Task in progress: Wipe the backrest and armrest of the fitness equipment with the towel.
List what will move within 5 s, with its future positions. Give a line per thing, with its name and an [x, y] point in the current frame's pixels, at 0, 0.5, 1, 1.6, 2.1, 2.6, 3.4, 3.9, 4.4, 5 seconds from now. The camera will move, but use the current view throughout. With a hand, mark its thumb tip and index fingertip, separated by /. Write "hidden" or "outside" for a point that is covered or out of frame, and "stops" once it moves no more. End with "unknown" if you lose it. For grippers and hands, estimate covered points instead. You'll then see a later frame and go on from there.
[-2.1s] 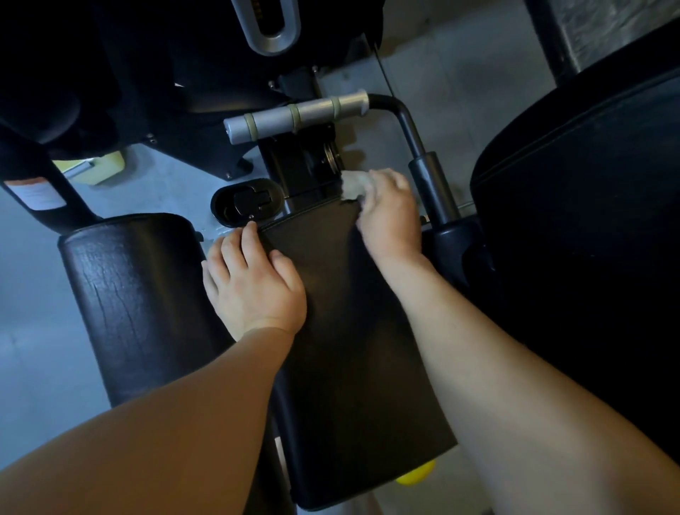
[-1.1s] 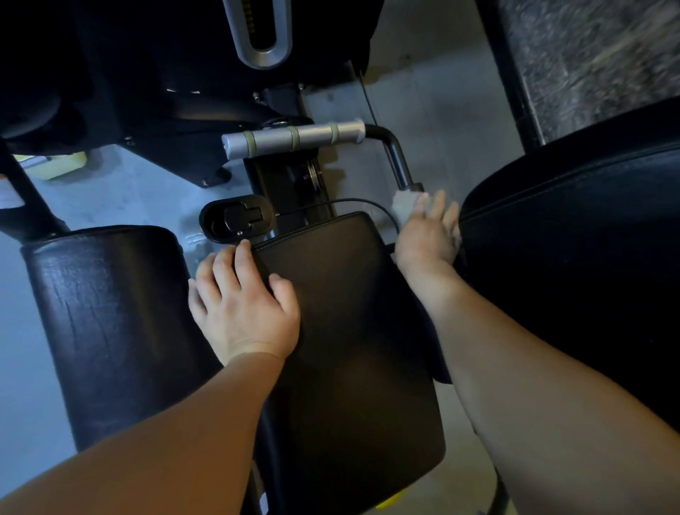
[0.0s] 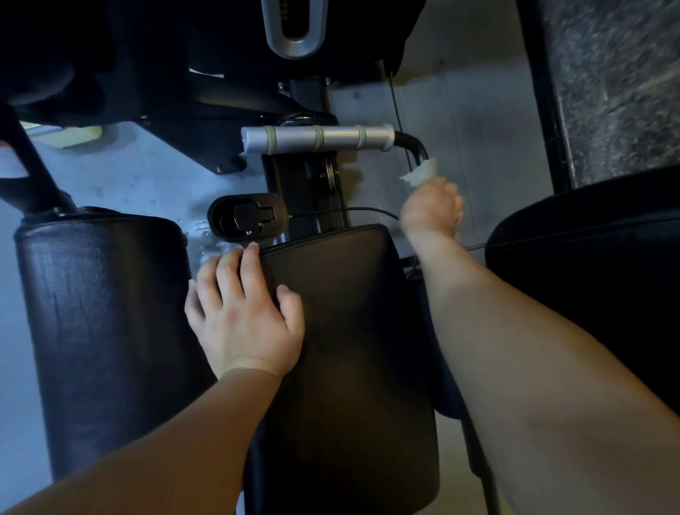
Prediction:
gray and purple towel: [421, 173] [388, 145] [296, 156] [250, 150] [267, 148] [365, 151] [302, 158] [254, 147] [269, 145] [372, 203]
right hand: [422, 194]/[439, 185] [399, 143]/[381, 112] [309, 136]/[308, 92] [273, 143]/[277, 128] [295, 160]/[294, 132] [364, 132]/[378, 132] [260, 106]/[290, 158] [280, 164]/[254, 117] [298, 169]/[292, 132] [375, 216]/[378, 170]

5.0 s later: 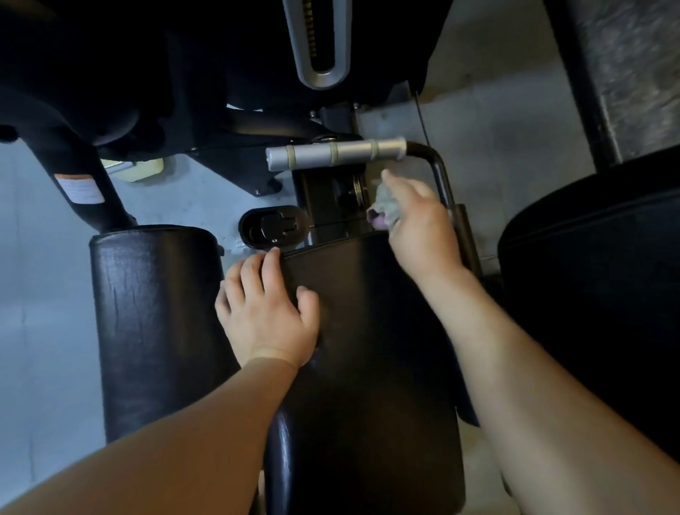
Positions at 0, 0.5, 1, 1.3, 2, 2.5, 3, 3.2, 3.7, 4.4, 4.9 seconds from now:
gray and purple towel: [385, 208] [362, 256] [409, 336] [393, 294] [446, 467] outside outside outside outside outside [281, 454]
left hand: [297, 288]/[267, 255] [299, 291]/[270, 253] [299, 290]/[272, 255] [299, 289]/[272, 254] [297, 302]/[281, 256] [378, 473]/[404, 428] [379, 473]/[403, 429] [377, 472]/[401, 426] [373, 493]/[397, 451] [237, 458]/[251, 436] [211, 431]/[227, 409]
right hand: [387, 220]/[389, 178] [352, 280]/[360, 240] [410, 354]/[434, 326] [395, 303]/[421, 277] [454, 486]/[464, 467] outside outside outside outside outside/[342, 479] [284, 471]/[318, 414]

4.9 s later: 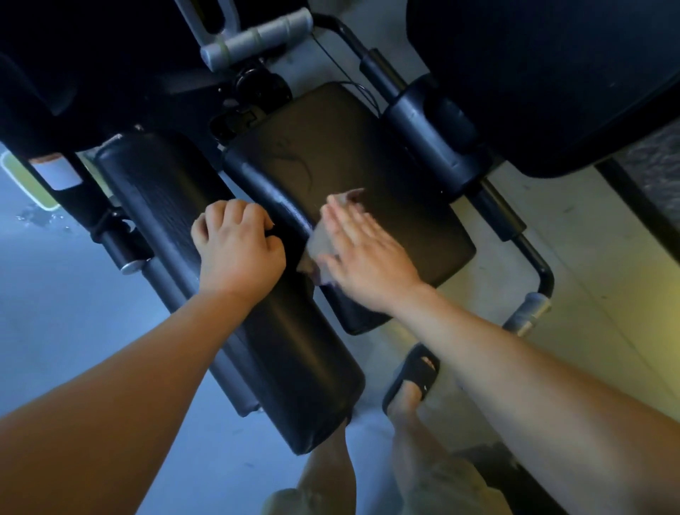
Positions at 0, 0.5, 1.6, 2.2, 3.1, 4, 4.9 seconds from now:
gray and purple towel: [321, 244] [292, 203] [272, 157] [233, 183] [352, 307] outside hidden
left hand: [260, 241]/[265, 227] [251, 243]/[253, 238] [254, 229]/[252, 240] [252, 228]/[250, 239] [265, 242]/[258, 250] outside unknown
right hand: [328, 251]/[334, 204] [287, 216]/[304, 165] [272, 164]/[273, 145] [228, 185]/[225, 184] [386, 317]/[352, 314] outside unknown

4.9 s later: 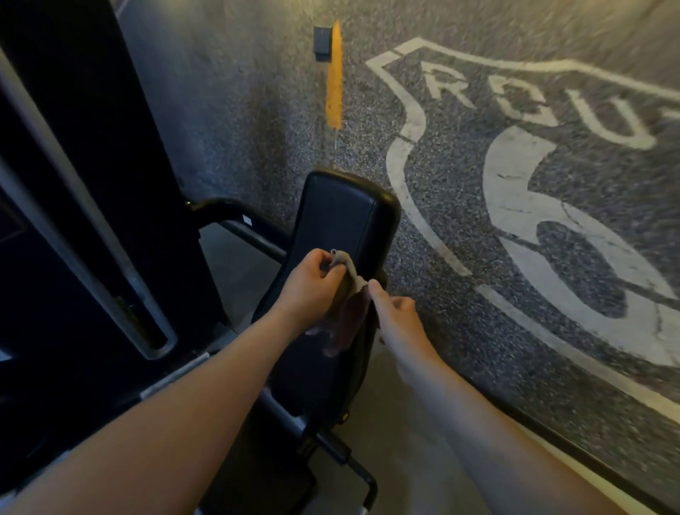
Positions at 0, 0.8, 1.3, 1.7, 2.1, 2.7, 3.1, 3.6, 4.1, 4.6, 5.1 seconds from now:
gray and purple towel: [345, 303] [371, 245] [367, 242] [368, 190] [387, 207] [355, 182] [325, 179] [298, 220] [323, 242] [344, 222] [368, 195]
left hand: [342, 263]/[340, 262] [360, 232]/[356, 218] [346, 210]/[349, 206] [345, 178]/[354, 177] [383, 193]/[385, 188] [338, 170]/[344, 172] [310, 177]/[318, 165] [296, 223]/[297, 203] [327, 259]/[320, 232] [357, 243]/[349, 217] [381, 219]/[381, 191]
right hand: [373, 279]/[378, 305] [394, 241]/[387, 233] [400, 229]/[388, 220] [382, 194]/[383, 183] [397, 194]/[392, 187] [362, 175]/[367, 179] [368, 174]/[371, 182] [367, 176]/[372, 183] [370, 177]/[373, 182] [391, 179]/[384, 187] [418, 229]/[419, 225]

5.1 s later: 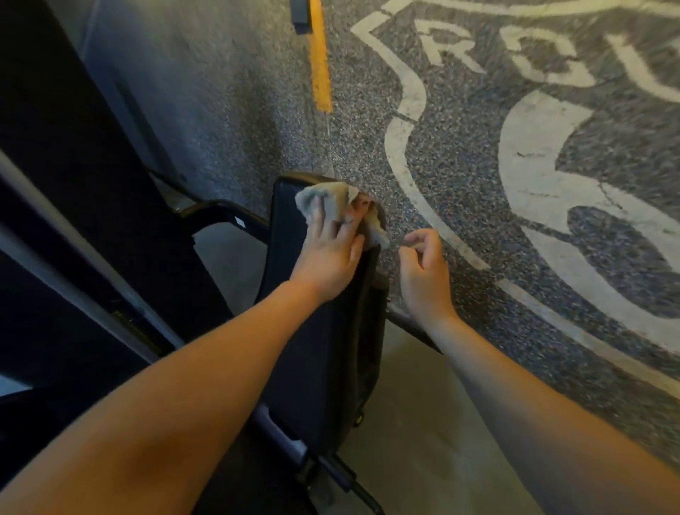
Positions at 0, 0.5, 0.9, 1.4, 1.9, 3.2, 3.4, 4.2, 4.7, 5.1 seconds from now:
gray and purple towel: [340, 207] [350, 213] [355, 227] [359, 206] [344, 264] [346, 334] [341, 358] [335, 441] [329, 456] [334, 455]
left hand: [359, 236]/[357, 200] [343, 220]/[345, 195] [338, 222]/[343, 202] [344, 183]/[336, 186] [321, 261]/[326, 263] [330, 331]/[333, 328] [316, 357]/[327, 351] [310, 457]/[317, 453] [310, 467]/[314, 470] [310, 453]/[318, 450]
right hand: [404, 248]/[405, 243] [357, 225]/[359, 218] [384, 216]/[381, 198] [377, 186]/[368, 178] [365, 254]/[365, 259] [367, 337]/[365, 334] [363, 355]/[364, 359] [356, 445]/[356, 448] [349, 454]/[347, 449] [351, 450]/[358, 450]

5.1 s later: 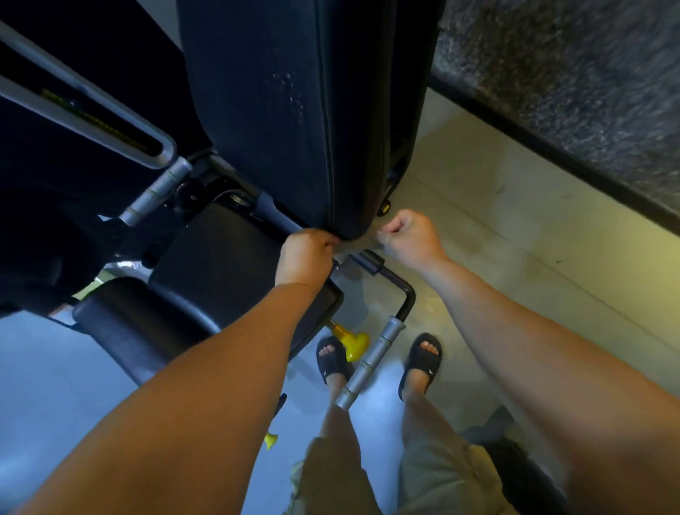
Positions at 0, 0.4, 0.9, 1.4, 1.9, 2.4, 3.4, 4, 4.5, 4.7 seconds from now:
gray and purple towel: [357, 243] [370, 115] outside hidden hidden outside hidden outside outside outside
left hand: [325, 243]/[335, 239] [324, 117]/[330, 106] outside unknown
right hand: [379, 237]/[390, 237] [404, 94]/[411, 73] outside unknown

